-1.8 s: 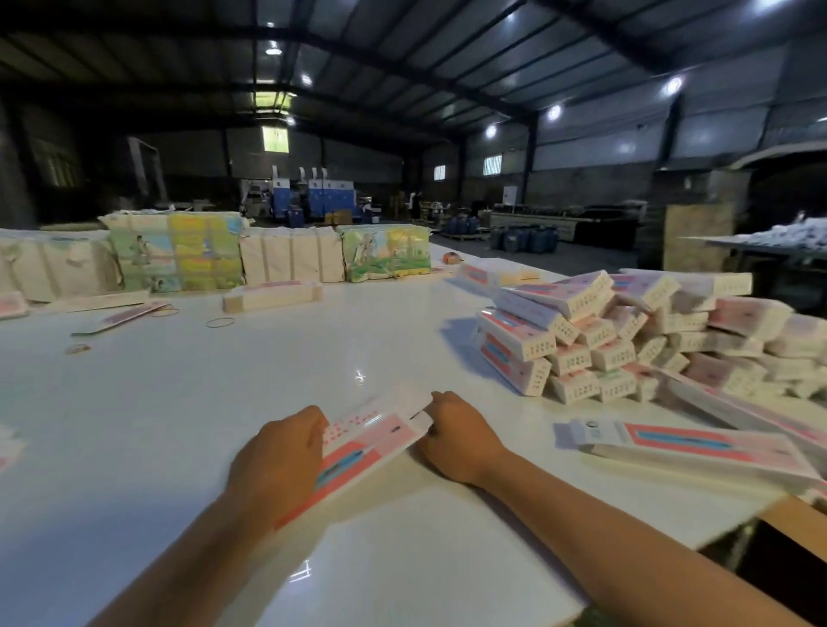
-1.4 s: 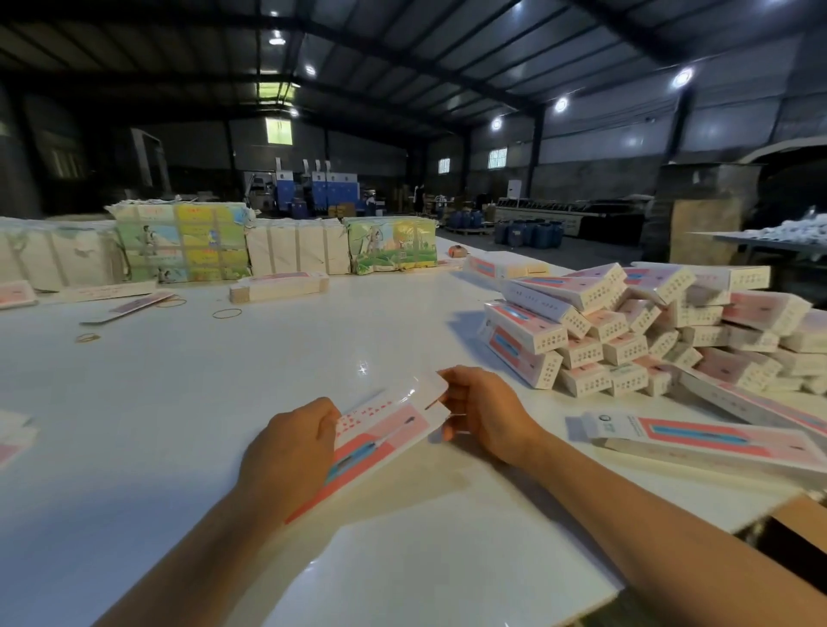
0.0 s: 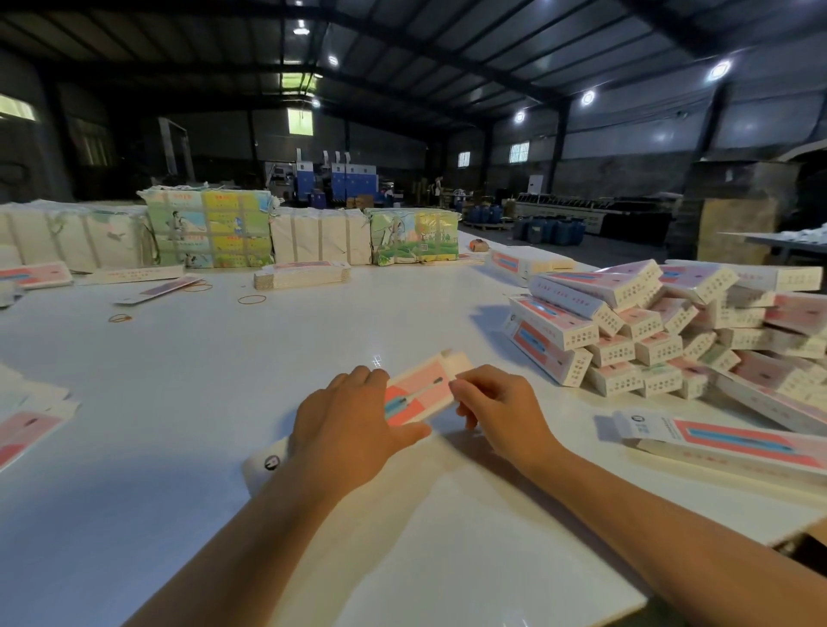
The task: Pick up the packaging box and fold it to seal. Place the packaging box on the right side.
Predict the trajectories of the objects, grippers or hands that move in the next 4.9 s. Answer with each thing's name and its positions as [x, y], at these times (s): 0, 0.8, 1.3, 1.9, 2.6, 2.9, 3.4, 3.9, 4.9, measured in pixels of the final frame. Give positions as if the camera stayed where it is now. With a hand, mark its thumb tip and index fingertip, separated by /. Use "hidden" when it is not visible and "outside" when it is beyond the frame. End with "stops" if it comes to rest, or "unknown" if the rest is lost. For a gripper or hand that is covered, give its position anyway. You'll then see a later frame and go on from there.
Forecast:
pink and white pen box: [368, 420] [362, 420] [372, 425] [372, 427] [365, 423] [367, 420] [358, 413] [713, 260] hidden
left hand: [431, 413]/[387, 380] [434, 412]/[390, 380] [447, 415]/[406, 384] [441, 422]/[400, 374] [432, 401]/[388, 369] [435, 395]/[387, 368] [431, 431]/[388, 374] [450, 449]/[441, 442] [356, 391]/[350, 377]
right hand: [454, 379]/[446, 389] [453, 375]/[444, 362] [451, 376]/[441, 391] [463, 373]/[442, 366] [454, 372]/[453, 333] [458, 373]/[440, 366] [441, 419]/[427, 357] [734, 260]/[740, 245] [454, 415]/[441, 416]

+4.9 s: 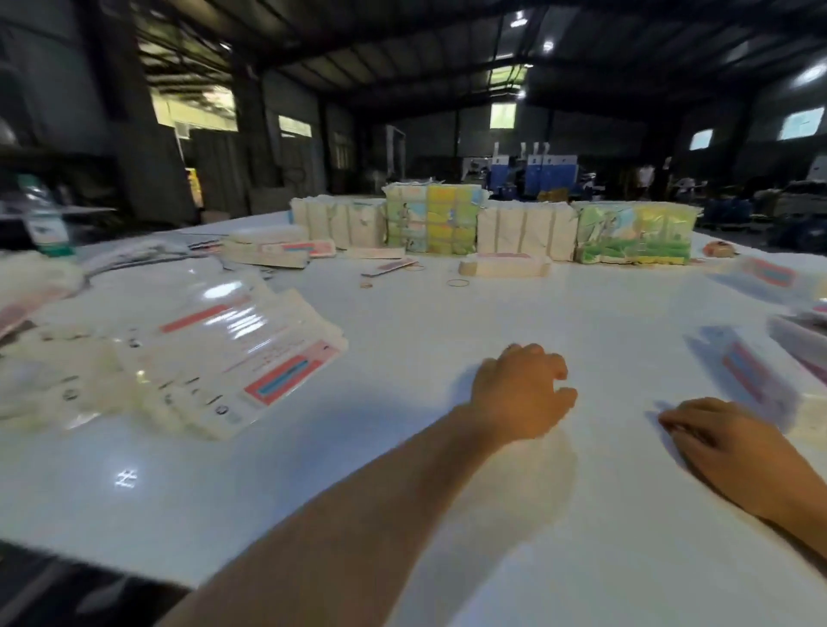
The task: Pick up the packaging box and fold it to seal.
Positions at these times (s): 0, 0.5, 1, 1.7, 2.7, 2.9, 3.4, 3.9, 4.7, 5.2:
pink and white pen box: [265, 372] hidden hidden [579, 419] [591, 414] [582, 394] [583, 400] [578, 412] stops

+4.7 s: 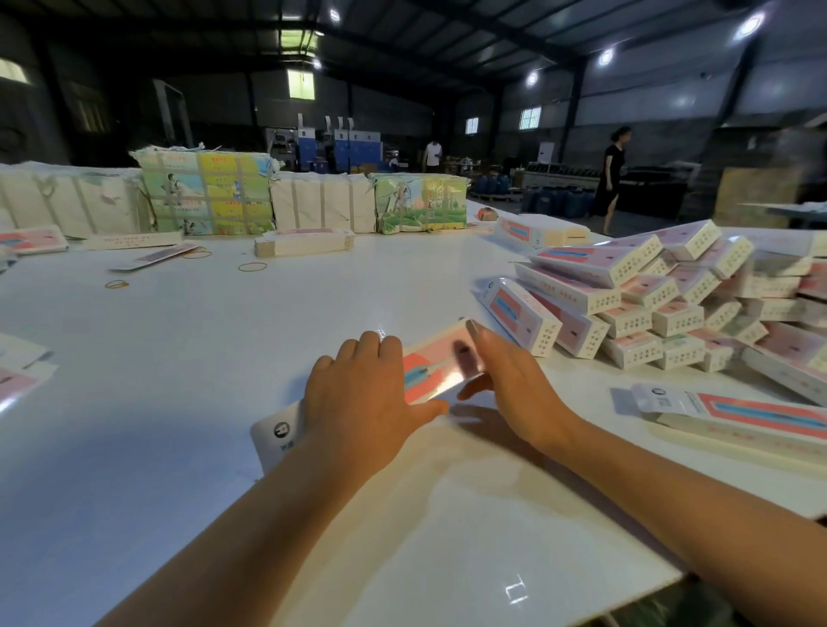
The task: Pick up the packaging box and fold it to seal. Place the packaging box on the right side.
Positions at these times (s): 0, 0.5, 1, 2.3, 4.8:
left hand: [448, 391]/[394, 344] [444, 395]/[395, 342] [454, 389]/[400, 345] [430, 388]/[382, 332] unknown
right hand: [470, 324]/[441, 350] [481, 338]/[451, 334] [468, 332]/[454, 315] [442, 395]/[421, 337] unknown

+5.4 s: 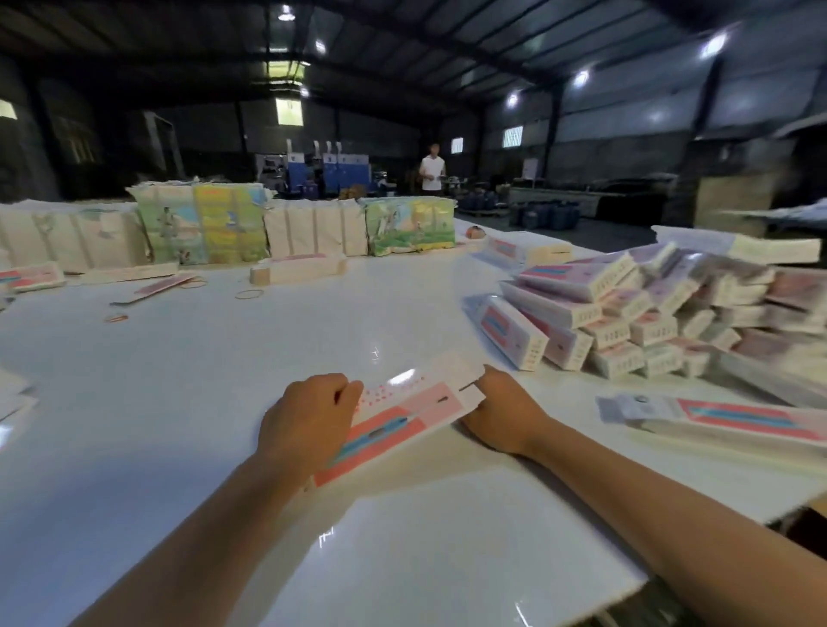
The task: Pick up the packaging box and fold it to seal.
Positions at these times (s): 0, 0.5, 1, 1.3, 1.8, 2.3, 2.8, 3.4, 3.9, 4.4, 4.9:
pink and white pen box: [375, 429] [381, 426] [367, 409] [347, 403] [357, 418] [362, 425] [372, 423] [368, 423] [372, 421] [368, 426] [357, 417]
left hand: [354, 380]/[344, 411] [373, 372]/[355, 398] [436, 418]/[392, 370] [417, 396]/[370, 365] [437, 413]/[386, 373] [444, 421]/[395, 375] [452, 414]/[403, 374] [448, 409]/[402, 357] [449, 414]/[405, 357] [450, 409]/[409, 355] [435, 388]/[385, 355]
right hand: [453, 399]/[438, 393] [452, 373]/[436, 377] [455, 371]/[447, 391] [491, 343]/[486, 358] [449, 371]/[442, 335] [449, 374]/[445, 392] [455, 363]/[439, 377] [459, 355]/[430, 364] [470, 358]/[443, 350] [460, 360]/[441, 333] [444, 366]/[446, 381]

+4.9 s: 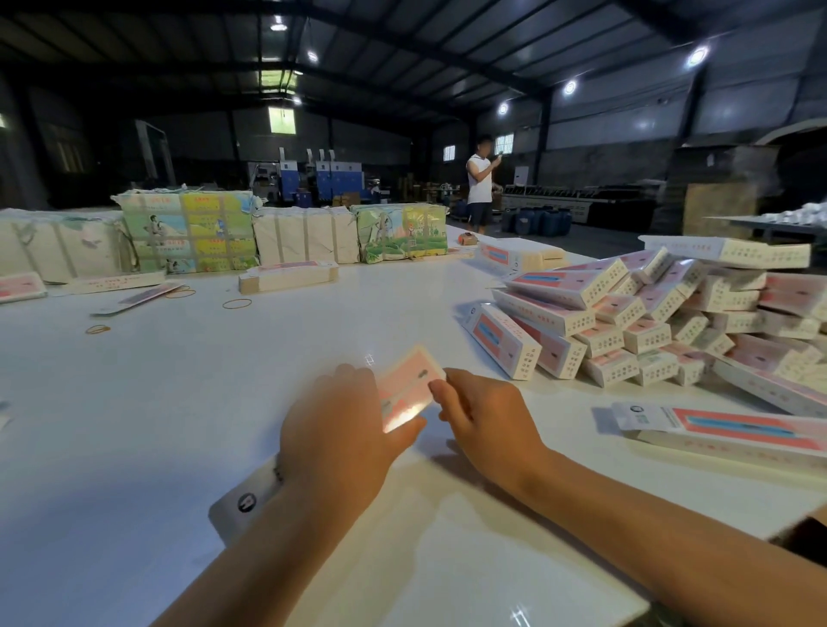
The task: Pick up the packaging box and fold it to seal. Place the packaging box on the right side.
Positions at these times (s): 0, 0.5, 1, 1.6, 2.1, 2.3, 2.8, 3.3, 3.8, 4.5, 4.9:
pink and white pen box: [342, 433] [321, 431] [471, 248] [676, 241] [657, 243] stops
pink and white pen box: hidden hidden hidden hidden outside outside outside [84, 436] [339, 447] [355, 437] [326, 419]
left hand: [425, 401]/[373, 367] [408, 410]/[369, 372] [441, 434]/[422, 400] [440, 462]/[444, 449] [426, 439]/[424, 422] [365, 416]/[358, 388] outside [137, 362]/[127, 381] [340, 398]/[333, 423] [411, 455]/[366, 396] [399, 420]/[345, 391]
right hand: [435, 378]/[437, 393] [415, 412]/[414, 344] [495, 299]/[514, 261] [677, 230]/[685, 211] [419, 414]/[417, 421] [424, 422]/[416, 427] [441, 434]/[421, 431] [419, 417]/[417, 434] [439, 404]/[424, 417] [440, 387]/[434, 404] [462, 356]/[456, 373]

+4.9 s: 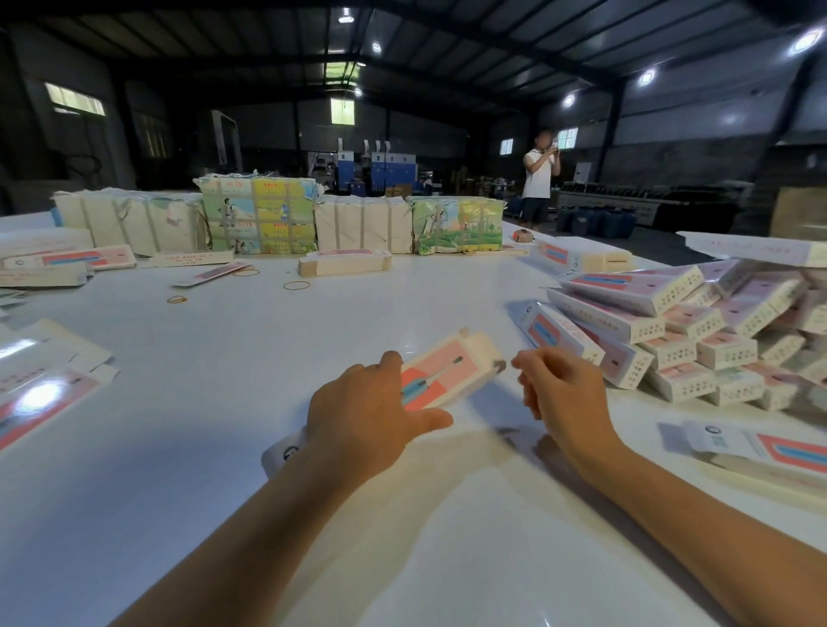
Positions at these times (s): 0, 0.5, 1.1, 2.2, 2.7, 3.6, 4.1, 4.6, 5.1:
pink and white pen box: [388, 401] [395, 411] [400, 412] [408, 412] [403, 423] [389, 408] [466, 321] outside outside
left hand: [452, 411]/[400, 376] [464, 423]/[415, 378] [470, 419]/[421, 378] [478, 418]/[433, 369] [479, 422]/[440, 370] [453, 401]/[412, 368] [481, 400]/[446, 362] [476, 454]/[487, 442] [468, 428]/[472, 409]
right hand: [520, 354]/[513, 370] [488, 370]/[485, 345] [487, 368]/[479, 363] [507, 357]/[477, 365] [503, 372]/[490, 397] [480, 373]/[479, 355] [507, 363]/[511, 310] outside [510, 328]/[494, 327]

